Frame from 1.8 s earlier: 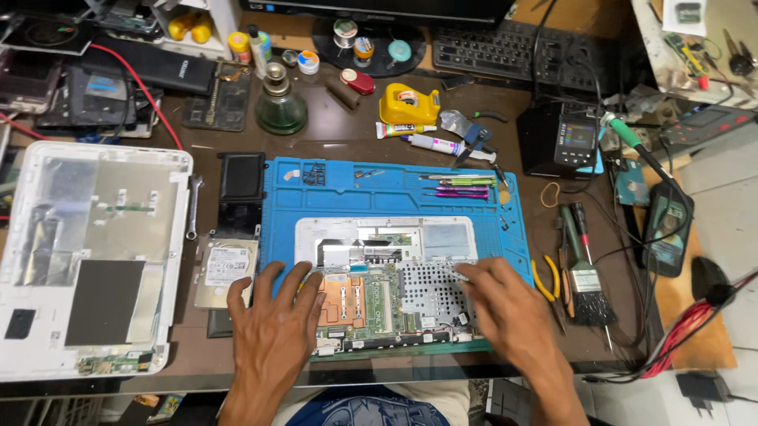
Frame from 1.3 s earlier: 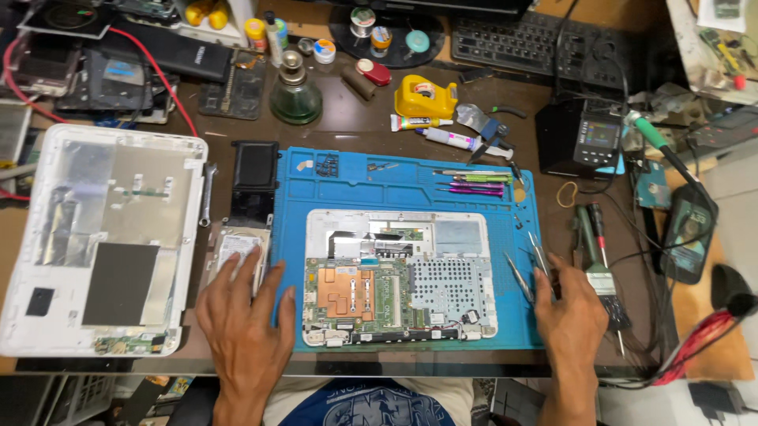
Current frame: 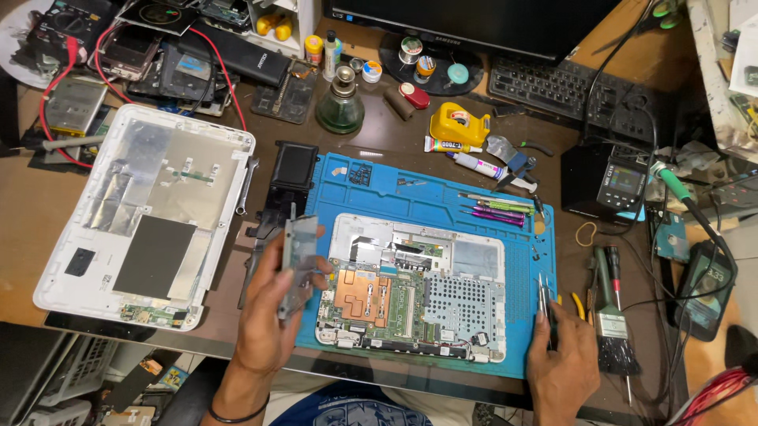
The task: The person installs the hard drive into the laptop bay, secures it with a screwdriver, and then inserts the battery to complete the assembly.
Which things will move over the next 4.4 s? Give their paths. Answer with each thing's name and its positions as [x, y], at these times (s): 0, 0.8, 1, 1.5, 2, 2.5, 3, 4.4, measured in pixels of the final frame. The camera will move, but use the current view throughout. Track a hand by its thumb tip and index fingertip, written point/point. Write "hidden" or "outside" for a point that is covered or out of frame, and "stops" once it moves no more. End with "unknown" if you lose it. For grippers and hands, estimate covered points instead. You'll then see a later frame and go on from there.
silver 2.5-inch hard drive: [300, 265] [421, 324] [420, 324] [407, 327] [409, 334] [422, 337] [284, 233] [291, 252]
left hand: [292, 273]/[308, 229] [427, 353]/[408, 268] [423, 353]/[409, 267] [399, 354]/[392, 280] [402, 362]/[395, 290] [386, 326]/[386, 322] [258, 254]/[245, 236] [283, 305]/[269, 276]
right hand: [543, 315]/[554, 302] [422, 370]/[421, 313] [418, 368]/[426, 309] [413, 359]/[419, 306] [422, 365]/[412, 336] [471, 327]/[432, 329] [554, 320]/[515, 310] [530, 324]/[509, 318]

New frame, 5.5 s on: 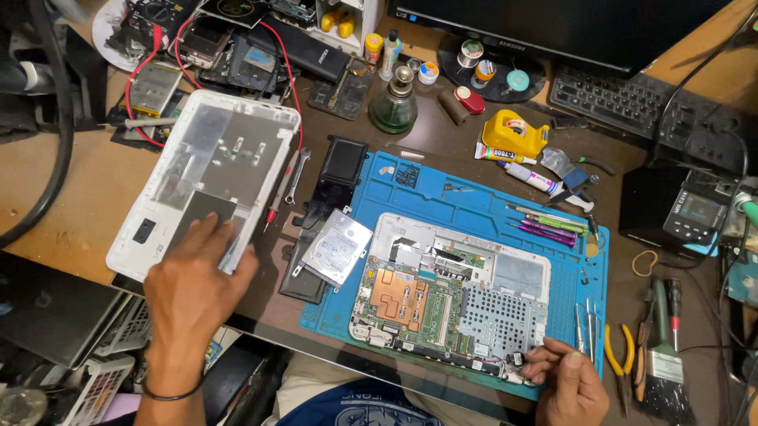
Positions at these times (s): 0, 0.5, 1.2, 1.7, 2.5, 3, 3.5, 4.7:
silver 2.5-inch hard drive: [338, 247] [338, 247] [342, 247] [341, 242] [223, 205] stops
long black laptop battery: [323, 207] [323, 207] [323, 207] [323, 207] [323, 207] [323, 207] [327, 211] [499, 327]
left hand: [248, 251]/[232, 231] [240, 246]/[229, 224] [335, 276]/[314, 231] [344, 278]/[319, 232] [268, 239]/[237, 212] [336, 273]/[308, 237] [310, 266]/[291, 246] [398, 307]/[433, 321]
right hand: [574, 352]/[549, 342] [559, 348]/[541, 339] [540, 338]/[528, 326] [540, 338]/[528, 327] [540, 341]/[529, 331] [546, 345]/[534, 334] [550, 345]/[536, 333] [519, 334]/[509, 306]

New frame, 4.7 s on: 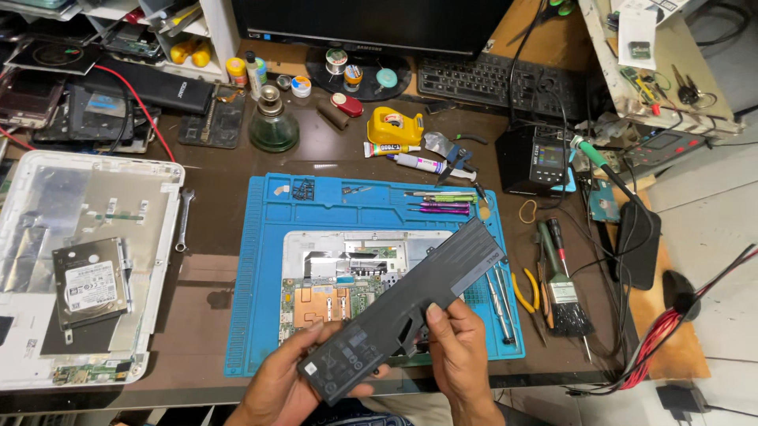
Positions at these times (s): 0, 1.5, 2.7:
long black laptop battery: [403, 310] [364, 254] [365, 256]
left hand: [319, 322]/[358, 323] [285, 247]/[283, 230] [290, 262]/[291, 248]
right hand: [434, 309]/[423, 286] [438, 249]/[454, 222] [446, 256]/[453, 235]

